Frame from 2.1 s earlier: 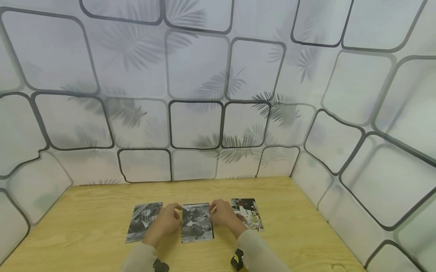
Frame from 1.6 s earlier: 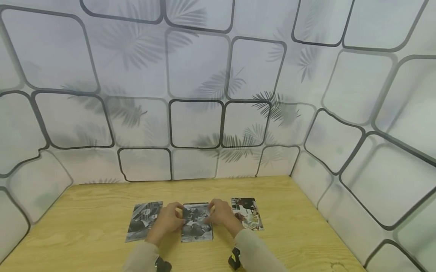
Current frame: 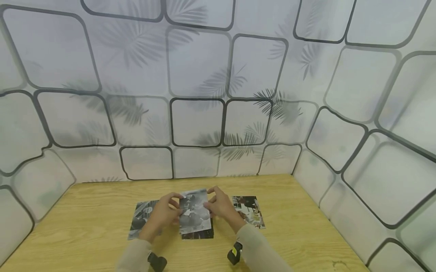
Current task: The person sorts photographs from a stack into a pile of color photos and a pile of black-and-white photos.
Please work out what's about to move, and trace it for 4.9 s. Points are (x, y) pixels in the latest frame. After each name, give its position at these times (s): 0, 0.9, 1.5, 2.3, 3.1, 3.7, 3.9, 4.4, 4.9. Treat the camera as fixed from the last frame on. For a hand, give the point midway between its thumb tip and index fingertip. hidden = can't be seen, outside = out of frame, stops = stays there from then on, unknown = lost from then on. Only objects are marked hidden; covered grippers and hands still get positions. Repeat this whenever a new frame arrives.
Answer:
black-and-white photo of people: (195, 212) (172, 212) (158, 214) (147, 217) stops
left hand: (182, 205) (162, 206) (147, 208) (137, 211) (136, 214) (137, 214) (136, 214) (137, 214) (152, 211)
right hand: (205, 198) (185, 202) (172, 206) (161, 211) (162, 212) (162, 212) (161, 213) (161, 214) (167, 210)

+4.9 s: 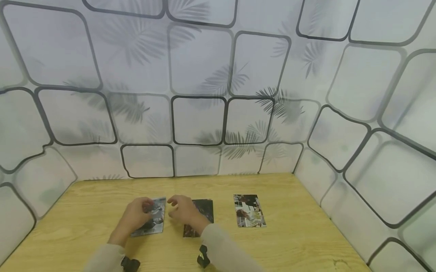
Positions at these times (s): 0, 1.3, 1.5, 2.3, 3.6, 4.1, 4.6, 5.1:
left hand: (153, 209) (182, 212) (184, 212) (187, 209) (190, 210) (193, 210) stops
right hand: (169, 208) (209, 205) (211, 206) (212, 206) (211, 205) (215, 205) stops

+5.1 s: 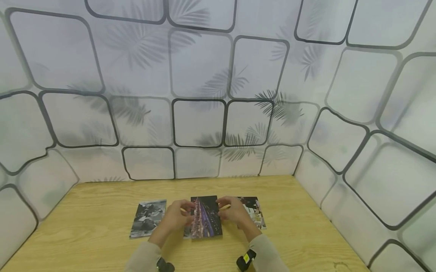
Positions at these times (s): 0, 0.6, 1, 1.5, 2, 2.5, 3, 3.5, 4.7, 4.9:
color photo of a purple night highway: (206, 217) (211, 216) (218, 215) (227, 213) (233, 212) (236, 212) (239, 212) (243, 212) (249, 211) (250, 211)
left hand: (194, 213) (200, 213) (207, 211) (216, 210) (221, 209) (225, 210) (228, 209) (231, 208) (237, 210) (237, 210)
right hand: (217, 207) (222, 207) (229, 204) (238, 203) (244, 203) (248, 203) (250, 204) (253, 205) (260, 206) (260, 206)

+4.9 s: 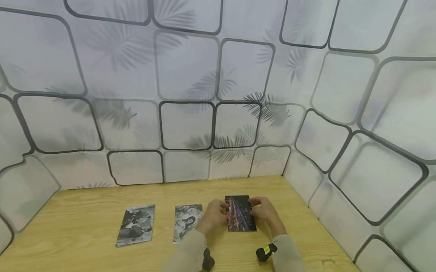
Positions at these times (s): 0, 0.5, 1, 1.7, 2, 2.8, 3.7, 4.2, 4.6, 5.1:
left hand: (227, 212) (229, 211) (228, 212) (228, 211) (225, 206) (190, 205) (179, 212) stops
right hand: (251, 207) (250, 207) (249, 207) (250, 206) (248, 202) (219, 208) (202, 212) stops

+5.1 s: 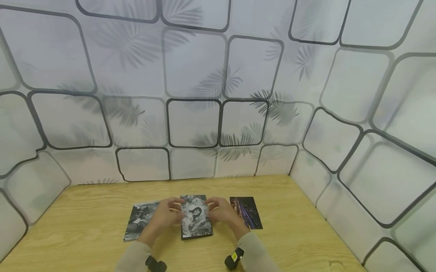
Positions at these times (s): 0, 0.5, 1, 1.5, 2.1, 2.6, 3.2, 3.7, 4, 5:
black-and-white photo of a long-haired woman: (196, 216) (184, 213) (169, 215) (158, 215) (146, 216) (144, 218) stops
left hand: (185, 208) (173, 207) (158, 208) (147, 208) (137, 210) (133, 212) (133, 216) (133, 214) (133, 213) (145, 208)
right hand: (205, 209) (195, 207) (182, 210) (172, 209) (162, 211) (159, 213) (159, 212) (160, 213) (160, 213) (169, 210)

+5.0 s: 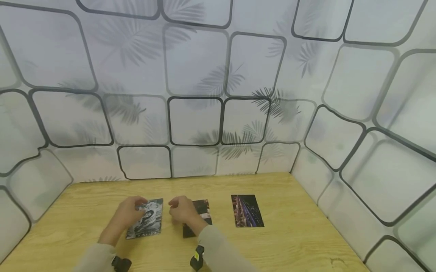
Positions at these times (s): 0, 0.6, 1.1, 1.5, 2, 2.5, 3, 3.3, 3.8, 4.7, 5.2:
dark color photo with an orange and white figure: (198, 218) (198, 218) (198, 218) (195, 219) (196, 218) (196, 217) (197, 214) (197, 212) (201, 211) (217, 208) (228, 208)
left hand: (147, 206) (165, 207) (179, 209) (184, 209) (182, 212) (182, 214) (183, 212) (185, 211) (188, 209) (205, 207) (216, 206)
right hand: (170, 208) (194, 199) (205, 202) (206, 203) (206, 203) (207, 208) (208, 204) (208, 203) (211, 202) (225, 199) (236, 199)

